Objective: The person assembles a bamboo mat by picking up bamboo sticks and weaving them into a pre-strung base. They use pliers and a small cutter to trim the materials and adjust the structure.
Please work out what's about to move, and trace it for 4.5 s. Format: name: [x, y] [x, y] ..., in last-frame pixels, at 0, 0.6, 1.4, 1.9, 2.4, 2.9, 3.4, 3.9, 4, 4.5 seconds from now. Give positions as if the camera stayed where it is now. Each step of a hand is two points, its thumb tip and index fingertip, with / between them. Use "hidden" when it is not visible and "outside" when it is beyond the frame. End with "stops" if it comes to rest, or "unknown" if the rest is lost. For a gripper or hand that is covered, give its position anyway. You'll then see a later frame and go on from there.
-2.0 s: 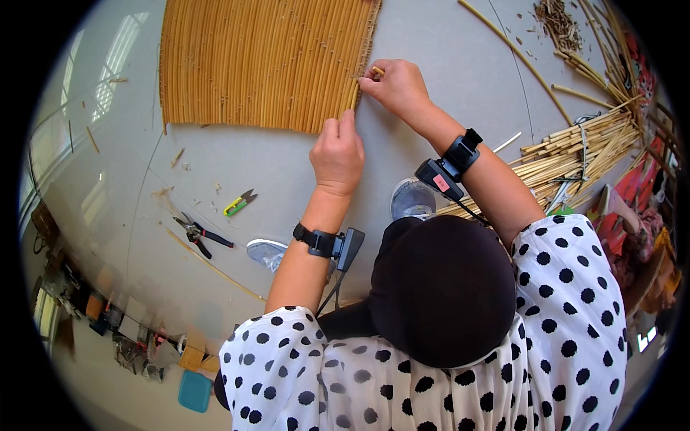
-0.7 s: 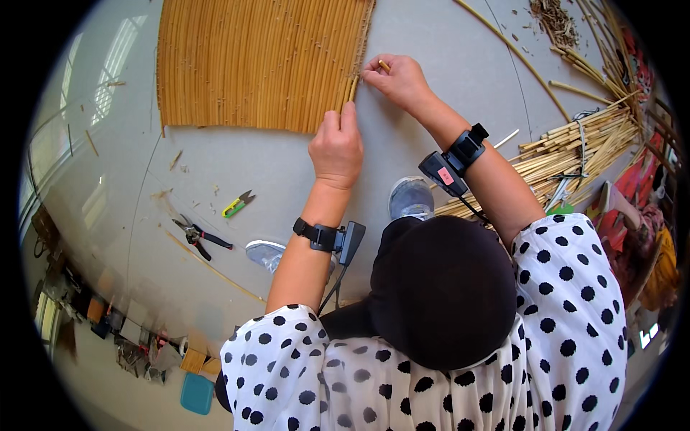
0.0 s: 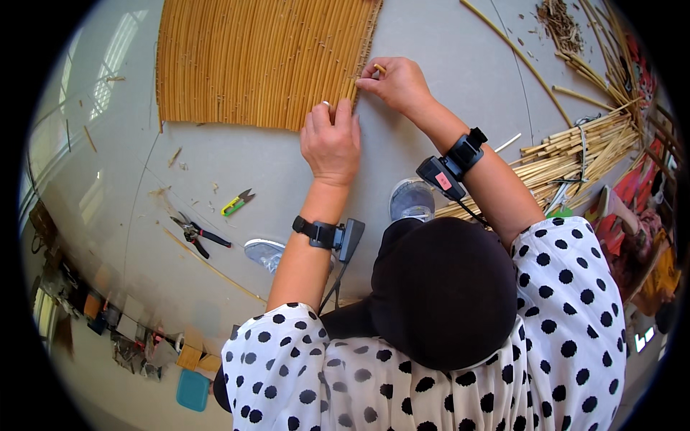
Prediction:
short bamboo peg: [379, 68] [378, 71] [385, 66] [397, 43] [380, 59] [378, 88] [351, 105] [341, 106] stops
thin bamboo stick: [350, 102] [345, 103] hidden hidden hidden [301, 129] [299, 141] stops
left hand: [353, 118]/[346, 101] [352, 100]/[348, 91] [351, 99]/[350, 89] [349, 99]/[348, 90] [325, 115]/[325, 109] [312, 129]/[312, 123] [313, 129]/[309, 129] [314, 130]/[309, 129] [314, 129]/[307, 129] [307, 125]/[303, 129]
right hand: [359, 83]/[368, 78] [357, 85]/[365, 80] [360, 85]/[374, 83] [366, 47]/[376, 50] [348, 63]/[352, 67] [351, 94]/[352, 93] [333, 115]/[341, 109] [325, 113]/[333, 107] stops

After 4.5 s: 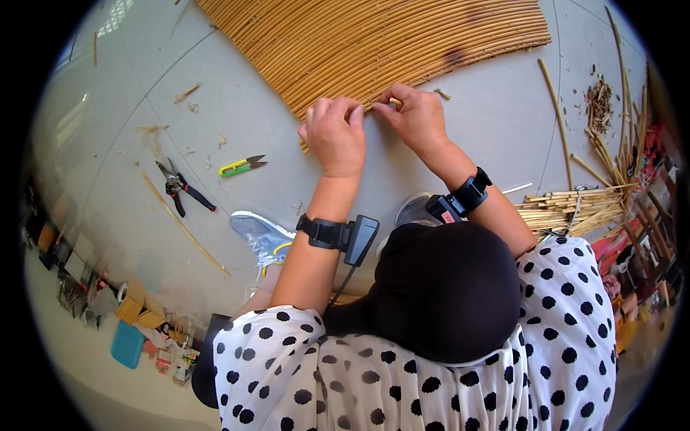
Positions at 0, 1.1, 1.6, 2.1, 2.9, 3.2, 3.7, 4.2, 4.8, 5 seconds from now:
left hand: [359, 109]/[355, 111] [361, 108]/[343, 109] [358, 110]/[340, 111] [361, 113]/[341, 113] [363, 114]/[345, 113] [364, 114]/[345, 113] [366, 112]/[345, 113] [366, 109]/[347, 111] [356, 150]/[340, 119] [363, 151]/[344, 117]
right hand: [378, 106]/[385, 102] [380, 104]/[391, 98] [381, 104]/[392, 99] [382, 106]/[394, 101] [381, 103]/[391, 97] [386, 104]/[395, 98] stops

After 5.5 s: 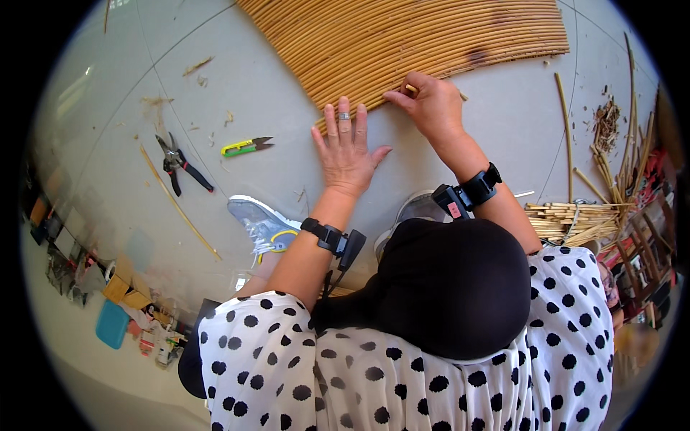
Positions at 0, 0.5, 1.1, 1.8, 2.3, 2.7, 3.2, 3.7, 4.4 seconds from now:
short bamboo peg: [411, 88] [405, 95] [392, 96] [393, 96] [402, 97] [409, 98] [402, 99] [402, 96] [395, 92]

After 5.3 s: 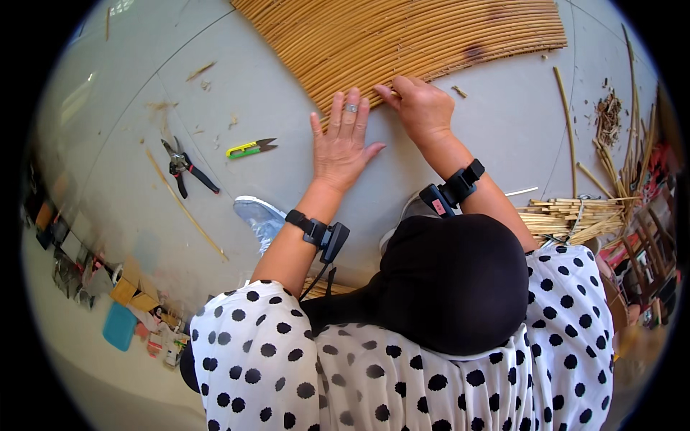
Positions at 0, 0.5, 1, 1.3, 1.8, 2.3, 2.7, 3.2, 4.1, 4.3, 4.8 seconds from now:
short bamboo peg: hidden hidden [420, 135] [404, 117] [392, 123] [398, 137] [399, 142] [399, 143] hidden hidden hidden
right hand: [380, 88]/[404, 97] [380, 91]/[402, 98] [410, 124]/[416, 114] [402, 111]/[406, 80] [391, 117]/[398, 78] [400, 131]/[393, 94] [402, 139]/[392, 102] [399, 139]/[388, 101] [398, 147]/[390, 103] [396, 149]/[388, 103] [396, 136]/[385, 90]

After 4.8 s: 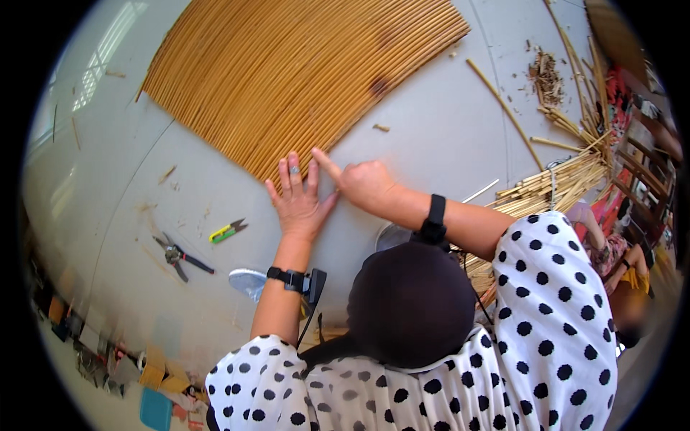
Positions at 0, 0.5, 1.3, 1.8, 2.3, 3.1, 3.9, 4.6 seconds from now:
short bamboo peg: hidden hidden [340, 190] [341, 188] [378, 150] [432, 97] hidden hidden
thin bamboo stick: hidden hidden hidden hidden hidden hidden [300, 176] [320, 182]
left hand: [336, 192]/[312, 160] [336, 191]/[314, 158] [339, 192]/[317, 156] [341, 190]/[311, 155] [339, 191]/[310, 154] [335, 191]/[309, 155] [240, 156]/[217, 160] [248, 163]/[236, 162]
right hand: [344, 184]/[319, 148] [344, 183]/[319, 147] [339, 183]/[322, 144] [348, 181]/[323, 144] [345, 183]/[324, 144] [428, 100]/[432, 98] [442, 31]/[451, 27] [440, 40]/[444, 35]

